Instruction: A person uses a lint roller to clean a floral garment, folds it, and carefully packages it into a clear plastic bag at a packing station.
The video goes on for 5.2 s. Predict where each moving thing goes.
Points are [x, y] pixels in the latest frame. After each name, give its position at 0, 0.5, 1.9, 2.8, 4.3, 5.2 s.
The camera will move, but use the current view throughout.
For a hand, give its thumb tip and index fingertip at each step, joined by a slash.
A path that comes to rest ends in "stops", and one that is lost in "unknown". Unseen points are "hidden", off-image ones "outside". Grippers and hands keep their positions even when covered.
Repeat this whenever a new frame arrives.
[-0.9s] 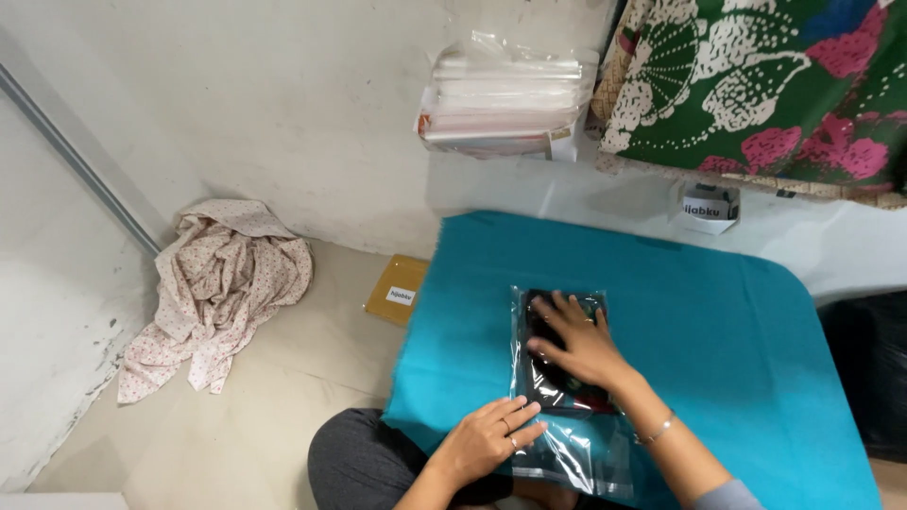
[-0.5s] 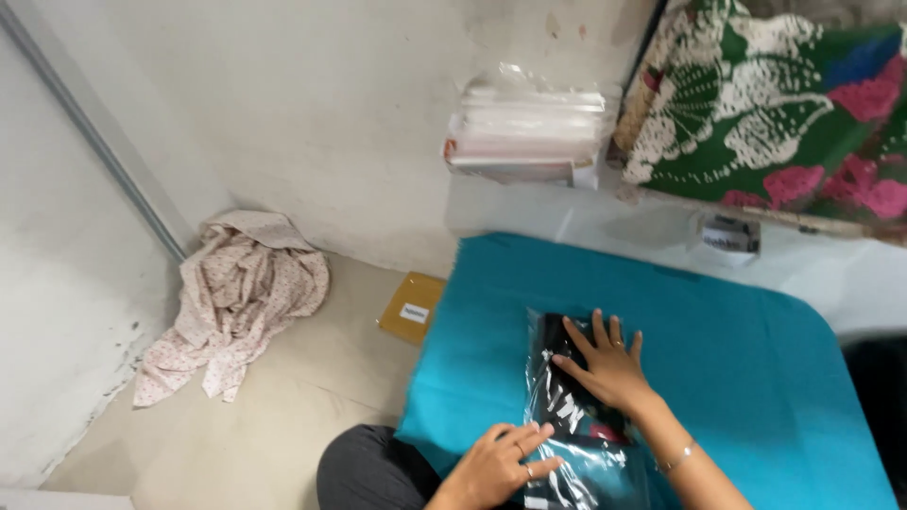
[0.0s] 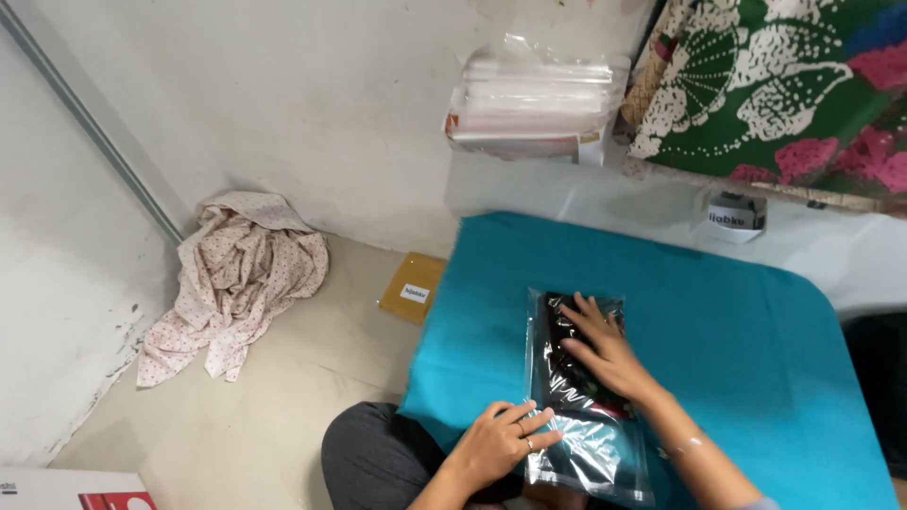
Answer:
left hand: [532, 434]/[560, 435] [537, 439]/[565, 436] [540, 376]/[534, 387] [535, 380]/[531, 385] [598, 381]/[559, 335] [603, 387]/[564, 338]
right hand: [566, 342]/[560, 307] [648, 469]/[638, 438] [639, 399]/[638, 410] [551, 352]/[555, 306] unknown

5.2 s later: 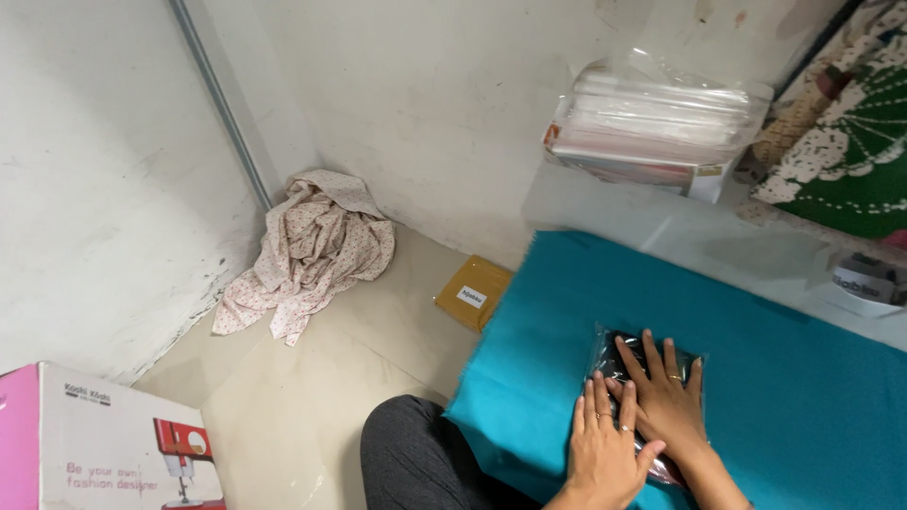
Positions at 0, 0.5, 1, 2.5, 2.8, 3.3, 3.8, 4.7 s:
dark floral garment in clear plastic bag: [646, 402] [644, 409] [650, 404] [597, 391] [601, 394] [504, 291] [471, 303] [489, 302]
left hand: [663, 443]/[630, 382] [655, 449]/[627, 389] [611, 477]/[626, 428] [578, 339]/[567, 351] [581, 339]/[569, 351] [488, 273]/[477, 263] [470, 275]/[458, 284] [474, 274]/[467, 279]
right hand: [605, 385]/[620, 340] [654, 386]/[659, 347] [683, 476]/[688, 469] [563, 372]/[576, 335] [576, 366]/[586, 332] [620, 368]/[632, 335] stops

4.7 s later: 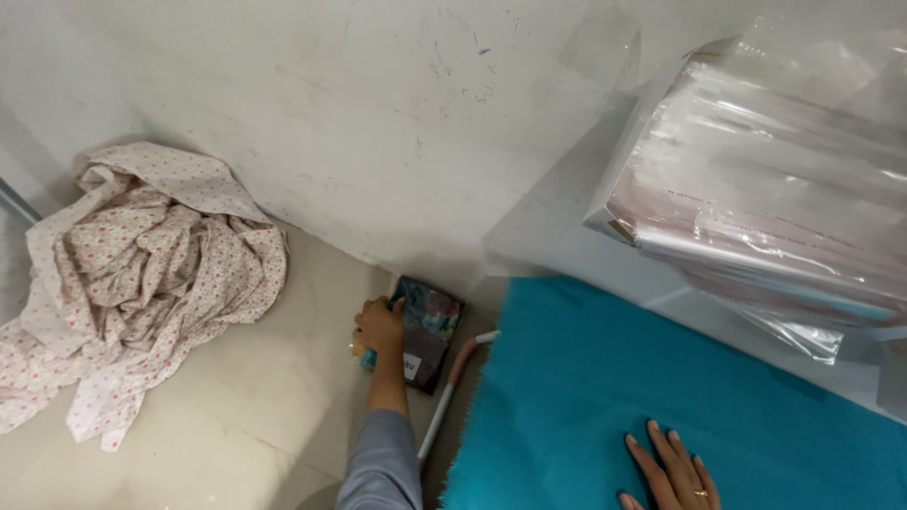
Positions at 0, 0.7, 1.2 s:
left hand: [400, 298]/[390, 303] [458, 339]/[443, 299] [453, 316]/[434, 285]

